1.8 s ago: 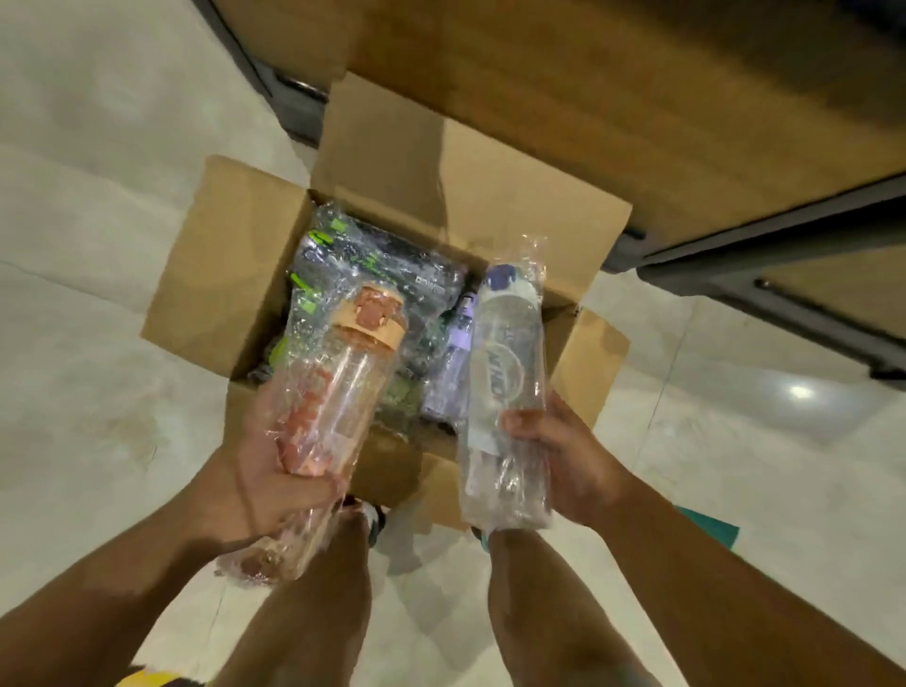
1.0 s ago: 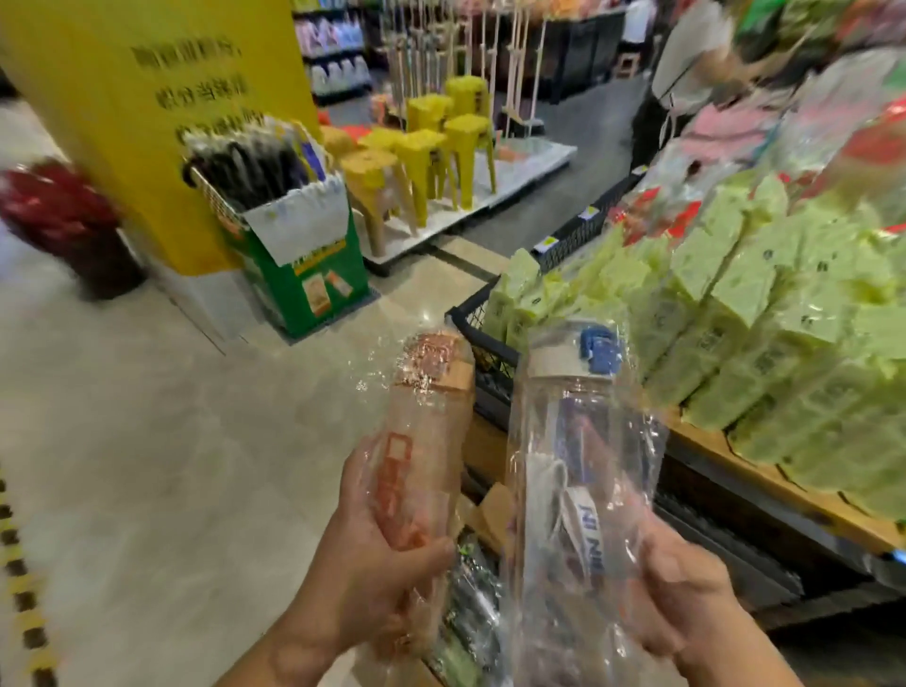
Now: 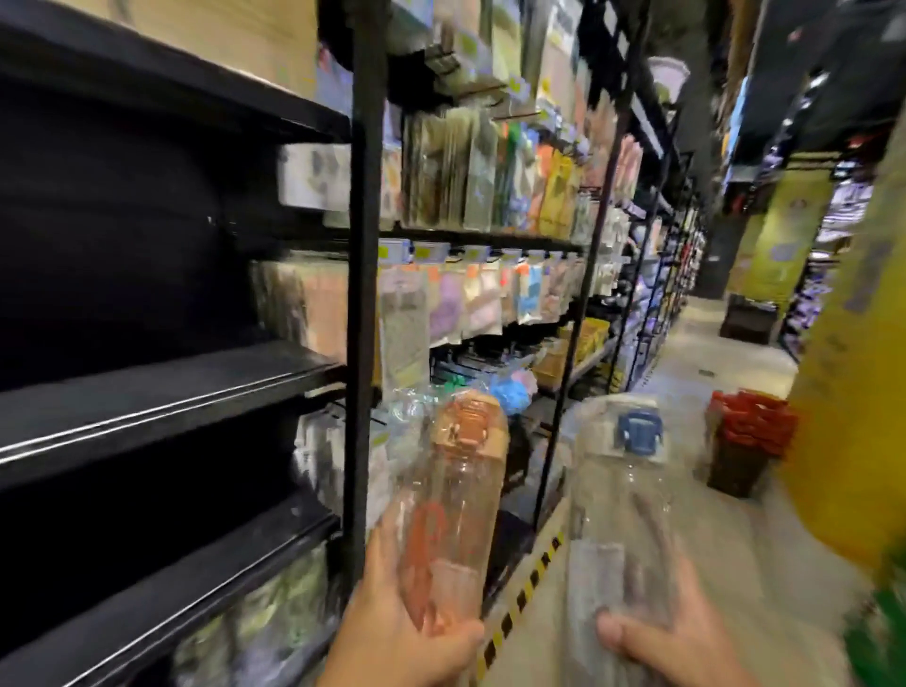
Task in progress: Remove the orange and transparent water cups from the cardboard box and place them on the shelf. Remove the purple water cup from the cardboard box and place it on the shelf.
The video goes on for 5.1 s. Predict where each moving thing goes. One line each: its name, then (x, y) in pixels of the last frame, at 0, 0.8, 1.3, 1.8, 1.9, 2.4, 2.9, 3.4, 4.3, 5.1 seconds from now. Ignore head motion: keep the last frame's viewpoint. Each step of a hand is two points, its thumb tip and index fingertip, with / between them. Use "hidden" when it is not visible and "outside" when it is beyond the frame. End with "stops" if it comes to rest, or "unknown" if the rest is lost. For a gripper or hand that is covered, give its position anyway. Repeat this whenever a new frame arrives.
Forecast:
orange-lidded water bottle: (450, 531) (63, 358) outside outside outside outside outside outside outside hidden
clear water bottle with white lid and blue latch: (620, 545) (206, 334) outside (7, 304) (18, 299) (7, 297) (4, 291) (33, 281) (33, 281) hidden
left hand: (497, 638)/(416, 484) (135, 384)/(5, 261) outside outside outside outside outside outside (24, 552)/outside outside
right hand: outside/(625, 503) (155, 340)/(179, 242) outside/(30, 251) outside/(11, 295) (6, 331)/(34, 297) outside/(29, 280) outside/(14, 336) (66, 404)/(110, 370) (158, 543)/(213, 451) outside

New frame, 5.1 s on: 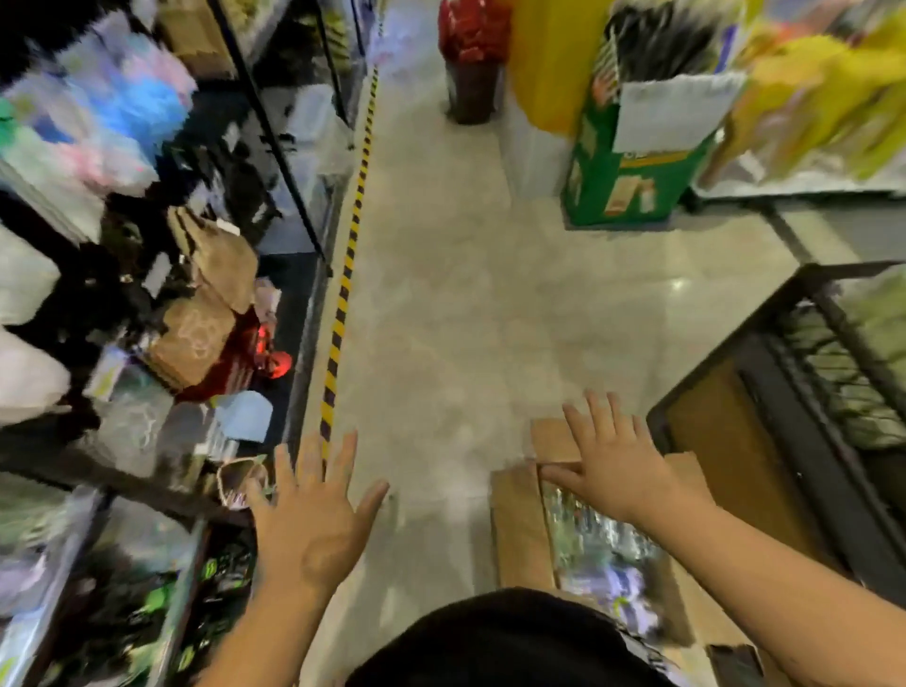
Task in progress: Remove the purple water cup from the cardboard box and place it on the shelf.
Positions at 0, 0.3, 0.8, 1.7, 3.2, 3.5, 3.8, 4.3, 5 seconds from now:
purple "Hi" flip-lid water bottle: (602, 589) (602, 589) (602, 589) (602, 589) (593, 590) (592, 590) (599, 594) (599, 616) (589, 558)
left hand: (387, 478)/(345, 427) (554, 461)/(535, 403) (705, 498)/(719, 466) (616, 592)/(636, 571) (627, 603)/(646, 575) (625, 616)/(648, 587) (632, 613)/(650, 592) (595, 622)/(632, 604) (614, 562)/(616, 545)
right hand: (539, 457)/(570, 398) (700, 518)/(745, 491) (789, 653)/outside (621, 640)/(659, 663) (612, 630)/(654, 661) (610, 632)/(653, 661) (615, 639)/(653, 656) (617, 636)/(650, 655) (616, 626)/(646, 633)

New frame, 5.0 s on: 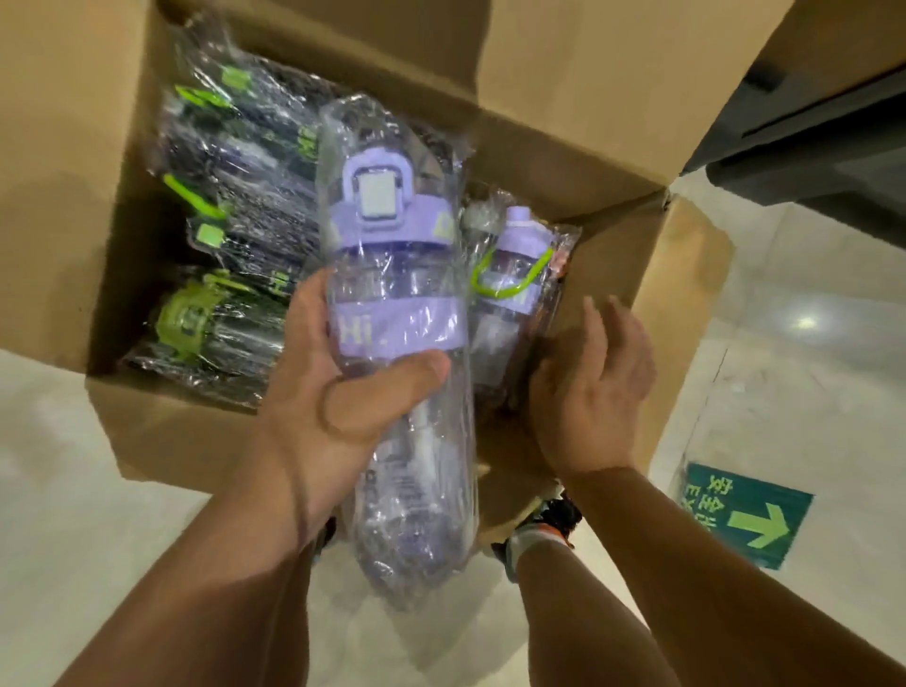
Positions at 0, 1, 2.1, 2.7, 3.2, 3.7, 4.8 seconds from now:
purple "Hi" flip-lid water bottle: (401, 361) (379, 351) hidden hidden hidden hidden hidden
left hand: (435, 368)/(392, 290) (435, 363)/(379, 276) unknown
right hand: (554, 363)/(595, 305) (478, 311)/(518, 309) unknown

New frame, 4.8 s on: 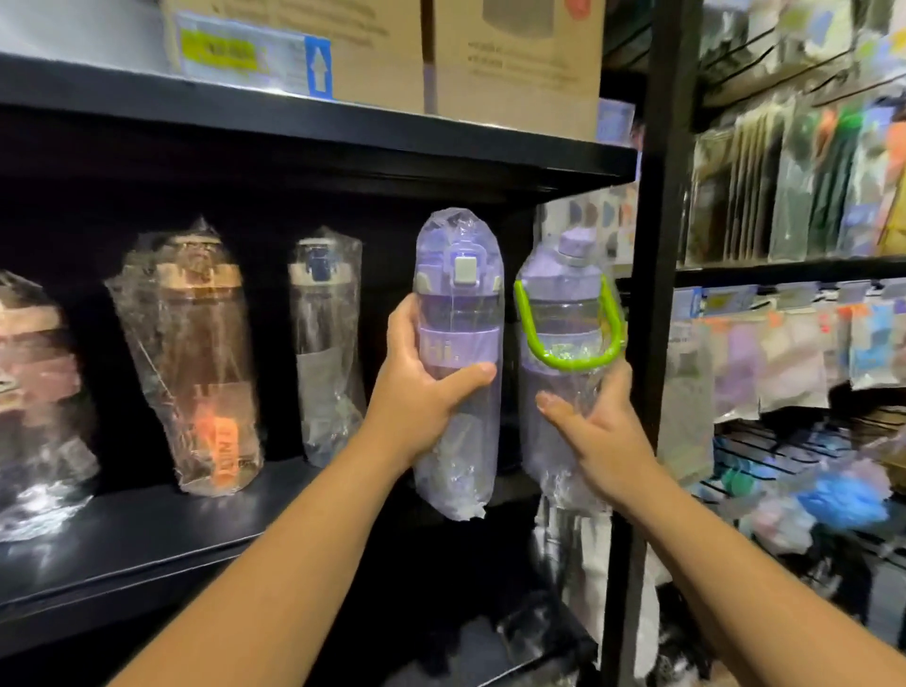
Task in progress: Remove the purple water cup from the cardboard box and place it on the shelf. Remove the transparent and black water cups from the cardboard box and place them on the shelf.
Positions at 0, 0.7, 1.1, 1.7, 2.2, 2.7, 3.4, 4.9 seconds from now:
purple "Hi" flip-lid water bottle: (457, 365) (425, 348) (423, 346) (423, 349) (423, 349) (423, 349) hidden hidden
purple water bottle with green handle: (568, 368) (507, 349) (500, 349) (497, 344) (499, 353) (499, 353) hidden hidden
left hand: (492, 372)/(432, 295) (439, 357)/(407, 331) (443, 363)/(397, 331) (493, 501)/(438, 436) (452, 563)/(397, 493) outside/(393, 580) outside unknown
right hand: (536, 392)/(583, 340) (481, 373)/(516, 330) (476, 373)/(516, 332) (472, 383)/(515, 335) (521, 451)/(542, 445) (490, 630)/(537, 548) outside unknown

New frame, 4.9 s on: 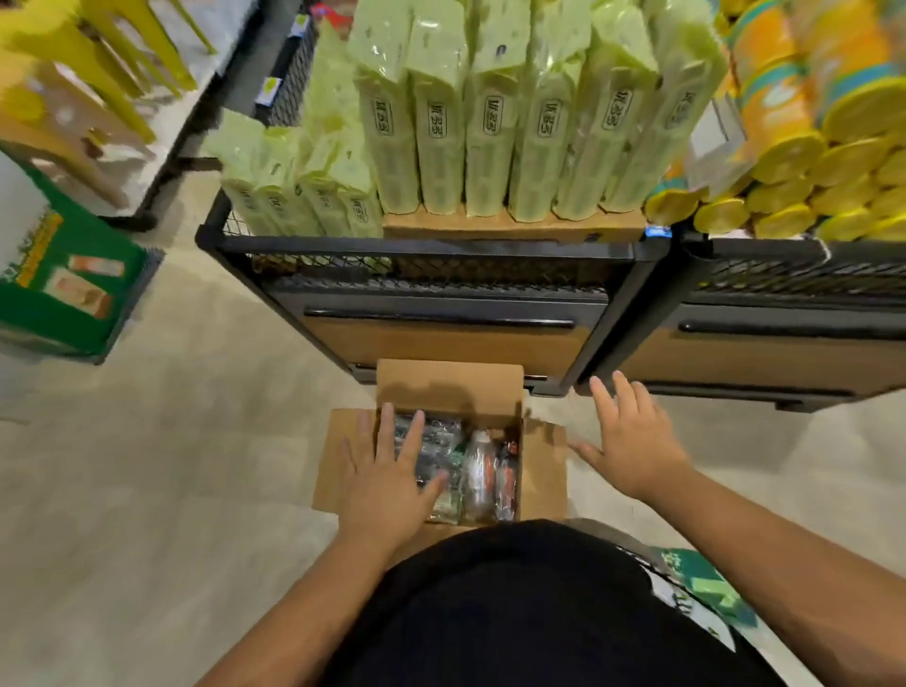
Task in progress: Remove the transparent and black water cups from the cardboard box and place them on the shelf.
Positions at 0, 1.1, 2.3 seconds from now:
left hand: (445, 467)/(417, 409) (491, 481)/(481, 453) (485, 479)/(468, 469)
right hand: (570, 434)/(599, 376) (509, 463)/(532, 434) (507, 463)/(527, 437)

